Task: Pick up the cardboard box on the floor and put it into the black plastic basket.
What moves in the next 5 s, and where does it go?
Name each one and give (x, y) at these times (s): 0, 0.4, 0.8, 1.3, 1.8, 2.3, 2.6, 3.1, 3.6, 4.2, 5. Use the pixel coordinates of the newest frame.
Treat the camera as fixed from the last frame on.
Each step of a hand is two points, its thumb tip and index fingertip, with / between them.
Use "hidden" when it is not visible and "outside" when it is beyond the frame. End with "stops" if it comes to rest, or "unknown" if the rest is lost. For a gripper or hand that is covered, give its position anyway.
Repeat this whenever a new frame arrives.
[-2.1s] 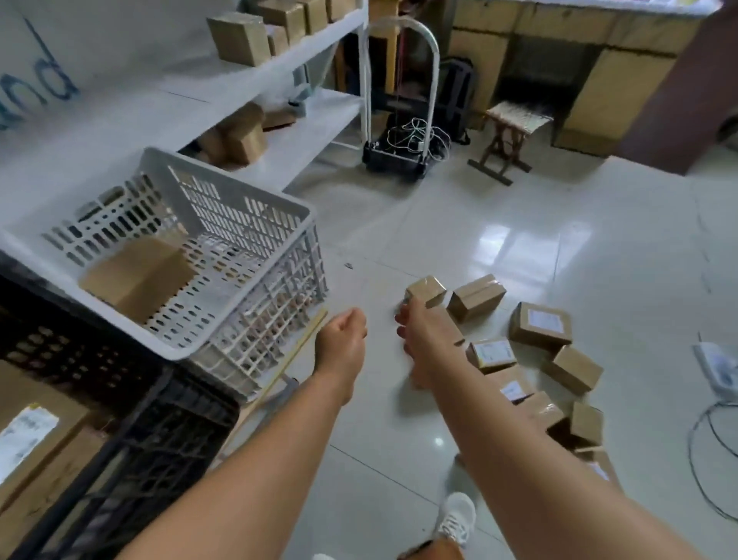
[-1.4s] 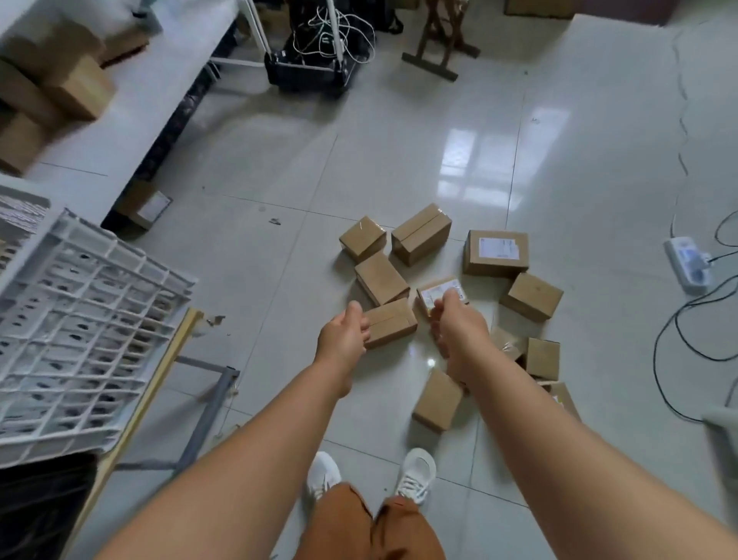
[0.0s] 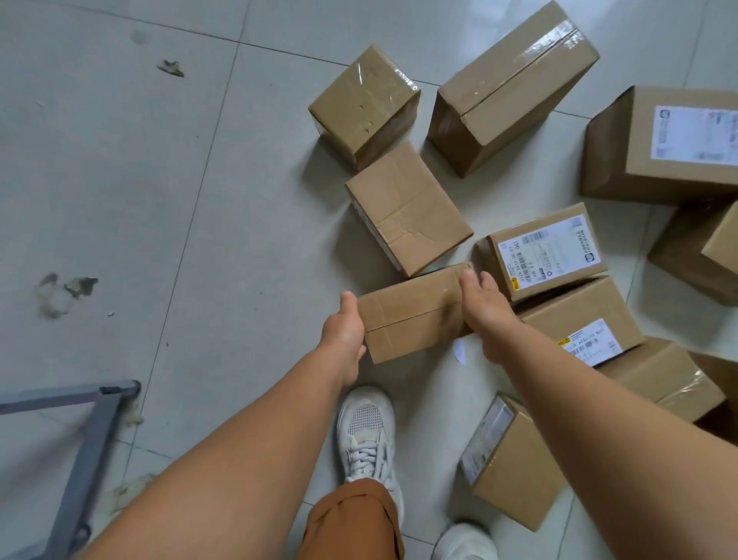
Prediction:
cardboard box marked 2616: (415, 313) (436, 337) (558, 405) hidden hidden hidden hidden hidden hidden hidden hidden
left hand: (348, 292)/(368, 309) (323, 321)/(361, 342) outside/(290, 452) unknown
right hand: (473, 267)/(485, 270) (545, 281)/(518, 299) unknown

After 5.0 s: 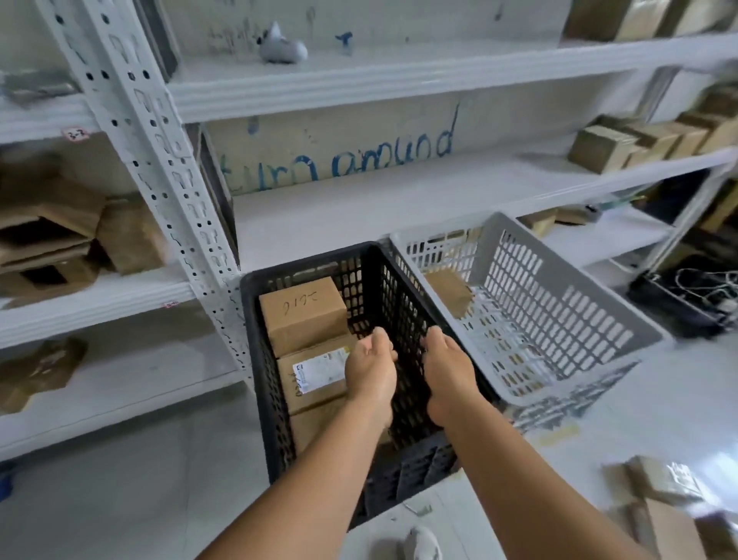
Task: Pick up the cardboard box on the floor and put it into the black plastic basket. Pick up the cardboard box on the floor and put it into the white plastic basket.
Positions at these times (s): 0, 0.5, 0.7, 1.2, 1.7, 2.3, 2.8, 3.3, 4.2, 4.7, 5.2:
left hand: (376, 327)/(388, 336) (591, 420)/(608, 454) (717, 503)/(732, 541) outside outside outside outside outside outside outside (714, 318)/(725, 311)
right hand: (433, 332)/(425, 334) (683, 476)/(651, 465) outside outside outside outside outside outside outside outside outside

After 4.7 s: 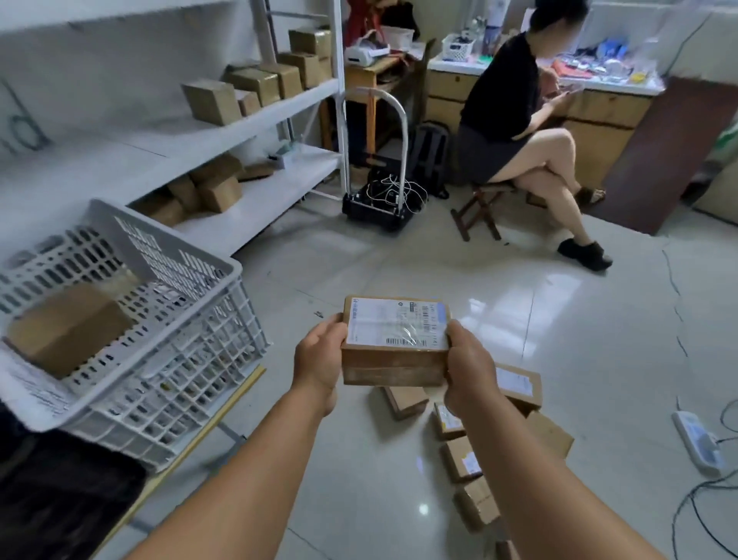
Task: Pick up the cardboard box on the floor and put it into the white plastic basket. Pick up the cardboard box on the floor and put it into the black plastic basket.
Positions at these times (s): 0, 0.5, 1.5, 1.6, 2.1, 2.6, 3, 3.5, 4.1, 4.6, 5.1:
small taped cardboard box with label: (395, 341) (217, 264) (108, 316) (108, 324) (99, 338) (88, 351) (85, 353) (85, 353) (85, 353) hidden hidden
left hand: (346, 331)/(358, 317) (124, 255)/(132, 244) (55, 305)/(34, 317) (67, 315)/(43, 325) (84, 346)/(37, 358) (89, 352)/(52, 358) (70, 332)/(39, 328) (88, 281)/(93, 280) (302, 321)/(308, 322) (468, 363)/(468, 367) (498, 417)/(501, 424)
right hand: (446, 329)/(427, 330) (257, 231)/(234, 240) (99, 286)/(107, 290) (111, 296)/(111, 299) (107, 311)/(116, 312) (113, 320)/(117, 330) (96, 288)/(87, 293) (133, 265)/(121, 277) (355, 319)/(338, 328) (523, 386)/(502, 385) (565, 443)/(551, 441)

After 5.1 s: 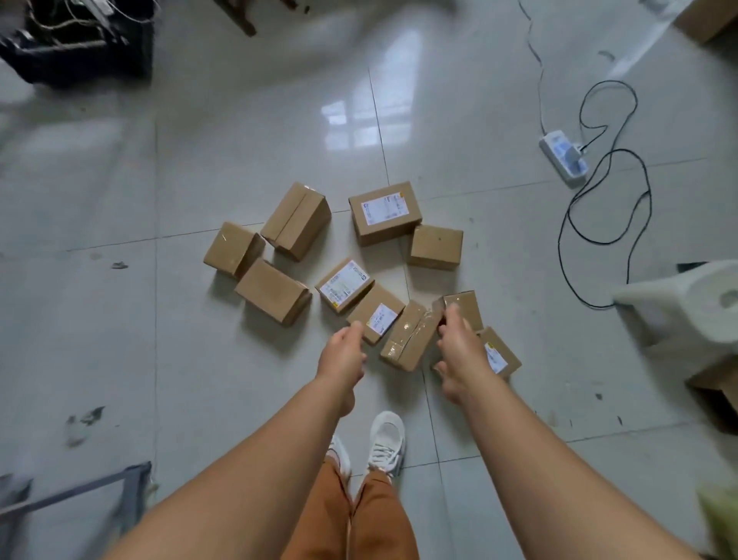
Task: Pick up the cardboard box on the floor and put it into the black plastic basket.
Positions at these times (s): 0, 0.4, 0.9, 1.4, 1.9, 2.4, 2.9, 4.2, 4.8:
cardboard box marked 2614: (409, 336) (409, 336) (405, 334) (402, 342) (370, 304) (304, 282) (2, 321) hidden hidden
left hand: (359, 326)/(365, 338) (365, 333)/(367, 339) (382, 340)/(384, 356) (374, 348)/(386, 353) (333, 313)/(338, 320) (183, 277)/(234, 280) outside unknown
right hand: (450, 309)/(433, 312) (425, 298)/(422, 300) (405, 304)/(420, 294) (410, 310)/(426, 302) (419, 268)/(418, 281) (385, 208)/(380, 248) (103, 206)/(179, 236) unknown

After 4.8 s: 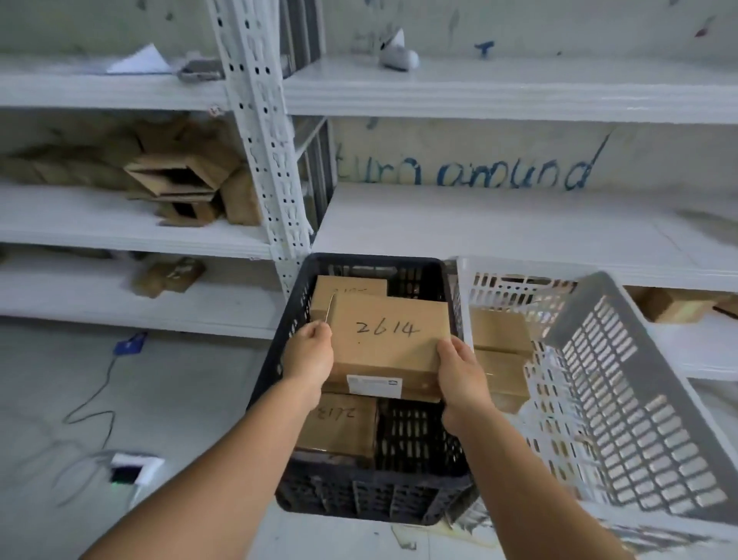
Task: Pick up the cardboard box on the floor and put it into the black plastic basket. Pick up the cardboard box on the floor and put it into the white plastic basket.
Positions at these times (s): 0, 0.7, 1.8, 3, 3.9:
cardboard box marked 2614: (386, 344) (350, 333) (335, 321) (363, 368) hidden
left hand: (320, 322)/(332, 322) (337, 349)/(314, 319) (353, 340)/(334, 317) outside outside
right hand: (444, 339)/(438, 333) (386, 355)/(385, 341) (381, 333)/(392, 330) outside outside

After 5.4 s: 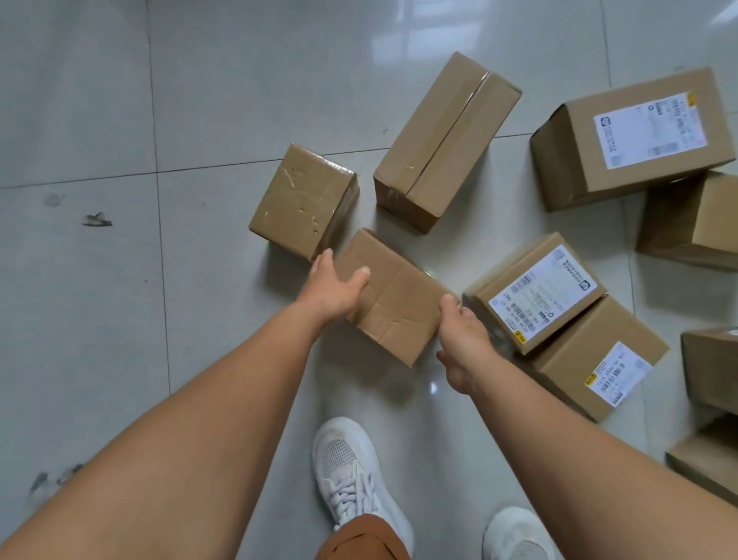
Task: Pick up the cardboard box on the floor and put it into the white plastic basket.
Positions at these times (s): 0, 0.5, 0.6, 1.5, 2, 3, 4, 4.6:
brown cardboard box with blue-white label: (390, 297) (404, 322) (419, 330) hidden hidden hidden hidden hidden
left hand: (366, 265)/(327, 246) (334, 253)/(327, 252) (315, 244)/(319, 251) unknown
right hand: (446, 298)/(451, 307) (488, 288)/(466, 309) (523, 280)/(503, 313) unknown

